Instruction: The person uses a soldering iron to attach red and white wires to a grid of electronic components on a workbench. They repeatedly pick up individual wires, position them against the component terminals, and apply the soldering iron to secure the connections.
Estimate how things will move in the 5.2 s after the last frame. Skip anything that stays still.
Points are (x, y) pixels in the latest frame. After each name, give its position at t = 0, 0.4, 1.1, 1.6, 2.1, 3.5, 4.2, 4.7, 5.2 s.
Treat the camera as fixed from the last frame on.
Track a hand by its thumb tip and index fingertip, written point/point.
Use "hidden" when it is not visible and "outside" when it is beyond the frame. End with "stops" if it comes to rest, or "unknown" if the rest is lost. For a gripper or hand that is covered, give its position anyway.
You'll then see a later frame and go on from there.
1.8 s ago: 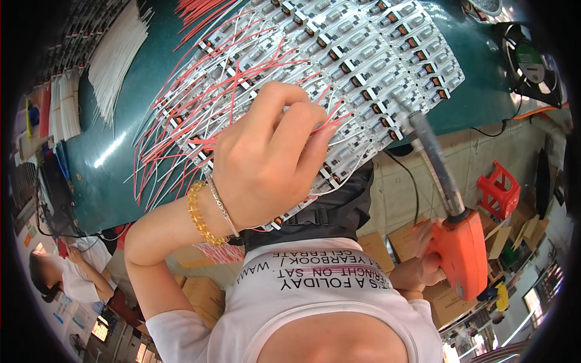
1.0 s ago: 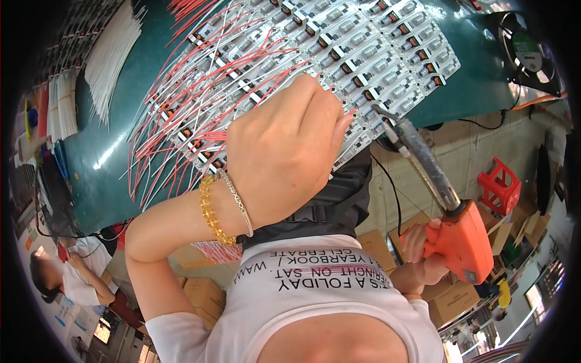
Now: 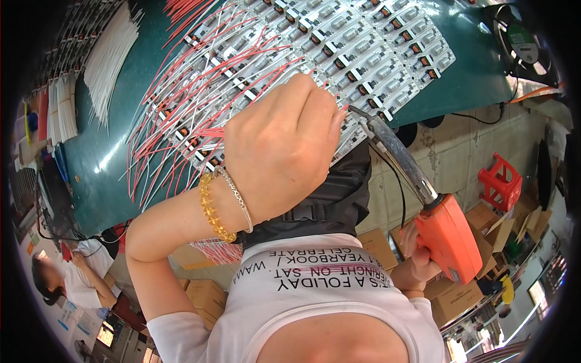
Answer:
orange soldering gun: (447, 230) (456, 234) (451, 235) (460, 238) (468, 236) (442, 241) (481, 226) hidden hidden
small bunch of red wires: (271, 126) (271, 126) (273, 130) (276, 130) (274, 134) (292, 139) (276, 130) (242, 141) (264, 142)
left hand: (329, 112)/(321, 117) (331, 113)/(324, 118) (335, 130)/(335, 130) (337, 130)/(335, 130) (311, 137)/(343, 129) (346, 137)/(348, 137) (335, 134)/(336, 126) (223, 136)/(214, 118) (249, 150)/(241, 141)
right hand: (416, 260)/(412, 231) (429, 264)/(432, 209) (419, 266)/(416, 237) (432, 268)/(430, 222) (439, 267)/(439, 212) (416, 262)/(406, 246) (452, 246)/(466, 193) unknown

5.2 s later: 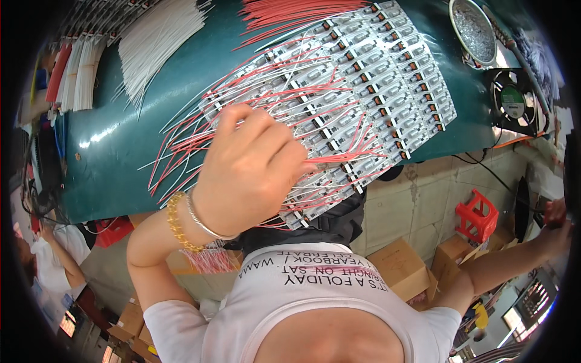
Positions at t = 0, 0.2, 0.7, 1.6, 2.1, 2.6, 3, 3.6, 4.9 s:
orange soldering gun: (549, 202) (545, 194) (508, 170) (476, 188) (478, 167) (461, 157) (456, 164) (456, 157) (466, 153)
small bunch of red wires: (322, 161) (312, 159) (275, 177) stops
single red wire: hidden hidden hidden (296, 67) (331, 32) (320, 43) (319, 43) (321, 43) (323, 49)
left hand: (296, 165)/(296, 157) (289, 150)/(285, 143) (279, 147)/(288, 138) (260, 80)/(269, 74) (341, 37)/(335, 32) (333, 45)/(325, 40) (332, 45)/(325, 42) (332, 45)/(326, 42) (346, 48)/(340, 43)

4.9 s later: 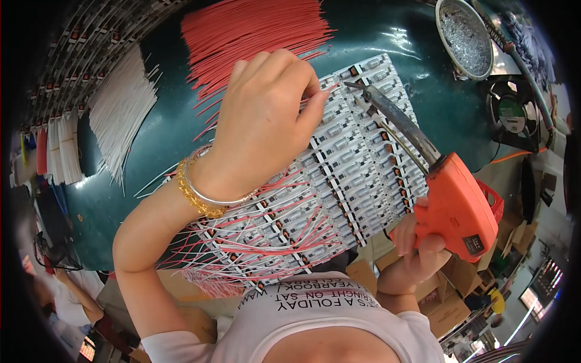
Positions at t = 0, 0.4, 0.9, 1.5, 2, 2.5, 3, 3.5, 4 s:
orange soldering gun: (457, 200) (453, 195) (455, 205) (457, 217) (460, 216) (464, 214) (466, 226) (448, 213) (449, 220)
small bunch of red wires: hidden hidden hidden hidden (228, 45) (143, 5) (261, 95) (275, 115) (275, 114)
left hand: (314, 96)/(306, 92) (315, 93)/(306, 92) (313, 94)/(304, 90) (261, 60)/(265, 51) (249, 39)/(243, 30) (224, 12)/(219, 9) (320, 86)/(308, 84) (335, 101)/(321, 98) (334, 100)/(322, 100)
right hand: (439, 246)/(423, 193) (430, 232)/(422, 201) (421, 241)/(426, 194) (432, 247)/(425, 194) (435, 238)/(428, 195) (440, 236)/(430, 196) (441, 251)/(433, 201) (427, 250)/(419, 201) (419, 247)/(421, 204)

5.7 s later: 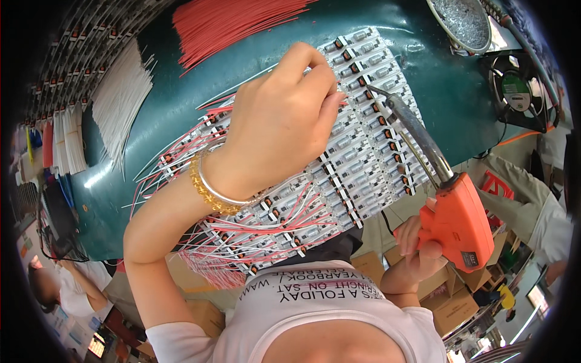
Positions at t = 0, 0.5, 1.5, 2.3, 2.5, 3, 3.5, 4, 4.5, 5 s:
orange soldering gun: (461, 216) (444, 214) (449, 217) (455, 232) (449, 230) (450, 232) (453, 227) (457, 228) (458, 237) (446, 244)
small bunch of red wires: (277, 106) (274, 107) (279, 116) (283, 117) (285, 124) (284, 125) (283, 118) (282, 112) hidden hidden
small bunch of red wires: hidden hidden hidden hidden hidden hidden hidden (249, 5) (296, 111) (311, 135)
left hand: (327, 95)/(322, 95) (328, 96)/(321, 96) (337, 109)/(328, 107) (337, 114)/(336, 113) (339, 124)/(338, 123) (338, 122)/(338, 123) (336, 107)/(334, 103) (268, 4)/(257, 4) (315, 115)/(312, 110) (327, 135)/(325, 134)
right hand: (435, 247)/(425, 197) (409, 247)/(424, 200) (429, 250)/(421, 204) (430, 264)/(424, 207) (427, 262)/(420, 212) (427, 258)/(425, 213) (430, 255)/(428, 208) (433, 256)/(431, 208) (433, 267)/(431, 213) (419, 273)/(418, 223)

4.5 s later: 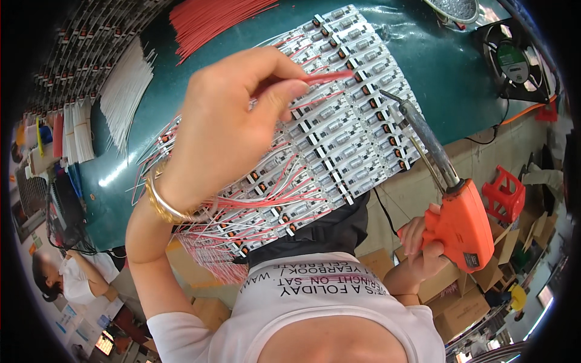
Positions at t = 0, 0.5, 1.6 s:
orange soldering gun: (464, 220) (451, 227) (460, 237)
small bunch of red wires: (277, 85) (296, 109) (314, 130)
left hand: (295, 87)/(293, 83) (311, 109)/(309, 107) (325, 127)/(325, 126)
right hand: (437, 253)/(433, 195) (422, 260)/(420, 207) (432, 270)/(428, 210)

